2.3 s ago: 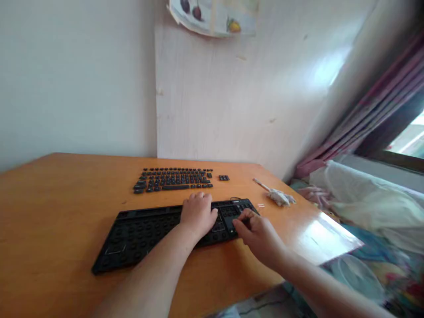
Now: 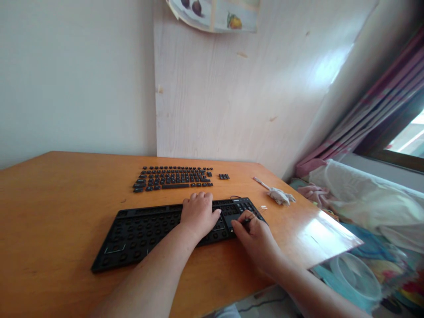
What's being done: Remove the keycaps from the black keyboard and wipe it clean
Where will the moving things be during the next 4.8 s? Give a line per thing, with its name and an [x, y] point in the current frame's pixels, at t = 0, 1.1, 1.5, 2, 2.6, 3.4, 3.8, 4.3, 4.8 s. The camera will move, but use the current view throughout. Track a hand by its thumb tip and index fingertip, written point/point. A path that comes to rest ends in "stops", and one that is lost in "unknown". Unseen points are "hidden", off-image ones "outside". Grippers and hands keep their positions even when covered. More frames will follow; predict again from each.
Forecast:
wire keycap puller with black handle: [248, 221] [259, 216] [245, 216] [243, 212] [243, 203] [232, 181] [230, 182] [231, 182] [246, 179]
black keycap: hidden [234, 211] [230, 206] [227, 202] [228, 197] [225, 182] stops
left hand: [218, 210]/[212, 204] [229, 201]/[231, 205] [231, 205]/[231, 204] [227, 201]/[225, 199] [220, 197]/[219, 193] [212, 193]/[210, 193] [213, 194]/[210, 194] stops
right hand: [235, 222]/[239, 228] [244, 211]/[246, 216] [233, 214]/[232, 215] [235, 209]/[229, 203] [234, 201]/[230, 198] [228, 184]/[226, 183] [226, 185]/[224, 184] [226, 184]/[224, 183] [235, 177]/[232, 179]

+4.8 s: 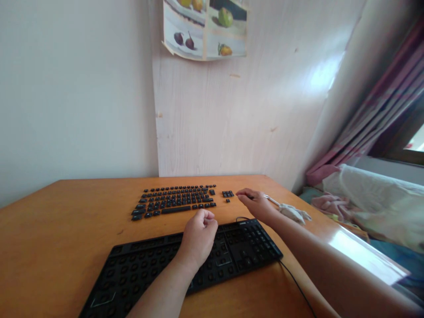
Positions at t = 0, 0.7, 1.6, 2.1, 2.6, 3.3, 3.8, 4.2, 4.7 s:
wire keycap puller with black handle: [252, 197] [272, 242] [261, 250] [264, 245] [270, 246] [261, 250] [269, 241] [263, 233] [251, 243]
black keycap: hidden hidden hidden hidden [251, 260] [250, 257] [250, 255] [242, 237] [232, 235]
left hand: [217, 220]/[216, 220] [219, 225]/[220, 226] [219, 227]/[220, 226] [228, 238]/[227, 234] [228, 242]/[227, 236] [227, 243]/[227, 237] [228, 243]/[228, 237] [239, 233]/[240, 235] [230, 229]/[230, 230]
right hand: [239, 196]/[236, 197] [254, 241]/[263, 248] [248, 255]/[255, 258] [249, 249]/[255, 254] [255, 242]/[261, 250] [248, 253]/[253, 258] [256, 243]/[261, 245] [248, 233]/[252, 235] [238, 241]/[237, 245]

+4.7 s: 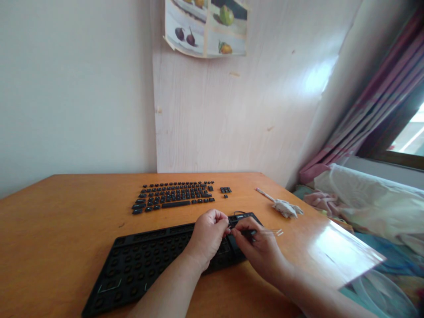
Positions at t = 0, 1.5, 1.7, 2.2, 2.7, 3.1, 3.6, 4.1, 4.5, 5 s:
wire keycap puller with black handle: [249, 233] [247, 201] [245, 201] [239, 198] [237, 198] [238, 197] [238, 197] [238, 196] [240, 195] [261, 204]
black keycap: [231, 226] [236, 201] [235, 201] [231, 199] stops
left hand: [229, 221]/[229, 222] [218, 212]/[217, 212] [218, 212]/[217, 212] [218, 213]/[217, 213] [219, 213]/[218, 214] [219, 213]/[218, 214] stops
right hand: [237, 232]/[236, 236] [239, 204]/[238, 202] [238, 204]/[236, 202] [234, 203]/[231, 201] [232, 203]/[231, 200] [232, 202]/[231, 200] [234, 201]/[231, 200] [233, 200]/[232, 200] [234, 198]/[233, 198] [246, 206]/[247, 208]

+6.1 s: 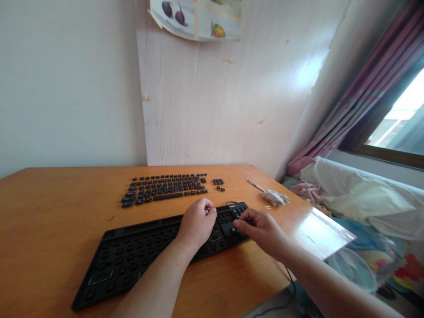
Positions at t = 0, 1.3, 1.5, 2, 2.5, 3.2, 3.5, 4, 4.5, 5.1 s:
wire keycap puller with black handle: [252, 221] [245, 218] [245, 219] [246, 216] [254, 213] [245, 210] [247, 207] [237, 215] [239, 190] [230, 185]
black keycap: [233, 229] hidden hidden hidden [237, 224] [227, 211] [225, 209] [223, 209] [229, 189] [223, 184]
left hand: [212, 209]/[213, 210] [213, 212]/[213, 212] [213, 213]/[214, 212] [217, 218]/[217, 216] [217, 220]/[217, 218] [230, 215]/[229, 216] [225, 216]/[222, 208] [225, 215]/[222, 206] [216, 202]/[212, 202] [214, 204]/[211, 206]
right hand: [236, 222]/[242, 228] [233, 221]/[239, 226] [232, 222]/[238, 227] [234, 219]/[240, 225] [241, 210]/[248, 222] [232, 208]/[233, 214] [236, 204]/[231, 200] [230, 218]/[222, 213] [232, 192]/[230, 191] [226, 187]/[224, 185]

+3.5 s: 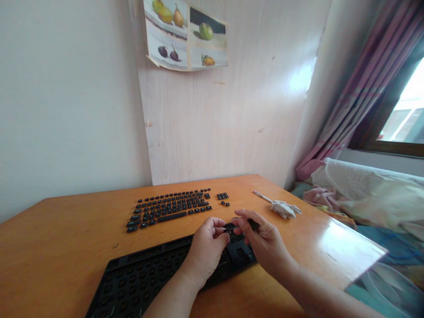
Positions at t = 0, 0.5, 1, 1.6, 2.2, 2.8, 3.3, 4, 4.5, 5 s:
wire keycap puller with black handle: [252, 225] [243, 233] [244, 205] [236, 199] [236, 201] [236, 201] [236, 202] [236, 202] [239, 198] [245, 189]
black keycap: [229, 229] [227, 229] [233, 205] [228, 199] stops
left hand: [231, 236]/[227, 227] [230, 235]/[226, 224] [220, 221]/[216, 220] [218, 223]/[215, 225] [219, 225]/[217, 227] [220, 225]/[218, 230] [219, 225]/[218, 231] [220, 225]/[219, 230] [221, 226]/[220, 231] [219, 231]/[219, 229]
right hand: [240, 223]/[235, 218] [235, 238]/[227, 233] [237, 207]/[235, 206] [232, 201]/[229, 200] [232, 203]/[228, 202] [232, 202]/[230, 202] [231, 202]/[228, 202] [231, 203]/[227, 203] [233, 198]/[231, 199] [236, 189]/[238, 192]

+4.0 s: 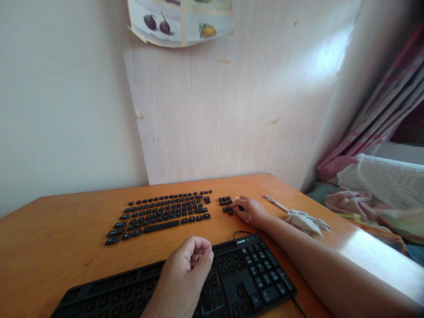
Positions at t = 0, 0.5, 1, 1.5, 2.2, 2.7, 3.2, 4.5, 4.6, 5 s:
wire keycap puller with black handle: [241, 208] [245, 204] [252, 194] [254, 230] [278, 275] [267, 278] [266, 287] [284, 286] [292, 278] [288, 277]
black keycap: hidden hidden hidden hidden hidden hidden hidden [259, 302] [268, 295] [257, 281]
left hand: [214, 248]/[214, 253] [216, 251]/[216, 255] [213, 256]/[214, 251] [218, 264]/[219, 253] [220, 270]/[220, 258] [222, 270]/[220, 257] [222, 270]/[220, 257] [226, 275]/[222, 258] [226, 275]/[221, 258] [230, 275]/[235, 256]
right hand: [236, 210]/[231, 209] [238, 204]/[235, 204] [241, 194]/[244, 197] [248, 221]/[255, 227] [260, 280]/[268, 289] [254, 281]/[264, 293] [251, 285]/[263, 297] [265, 275]/[278, 297] [270, 268]/[282, 293] [264, 268]/[270, 283]

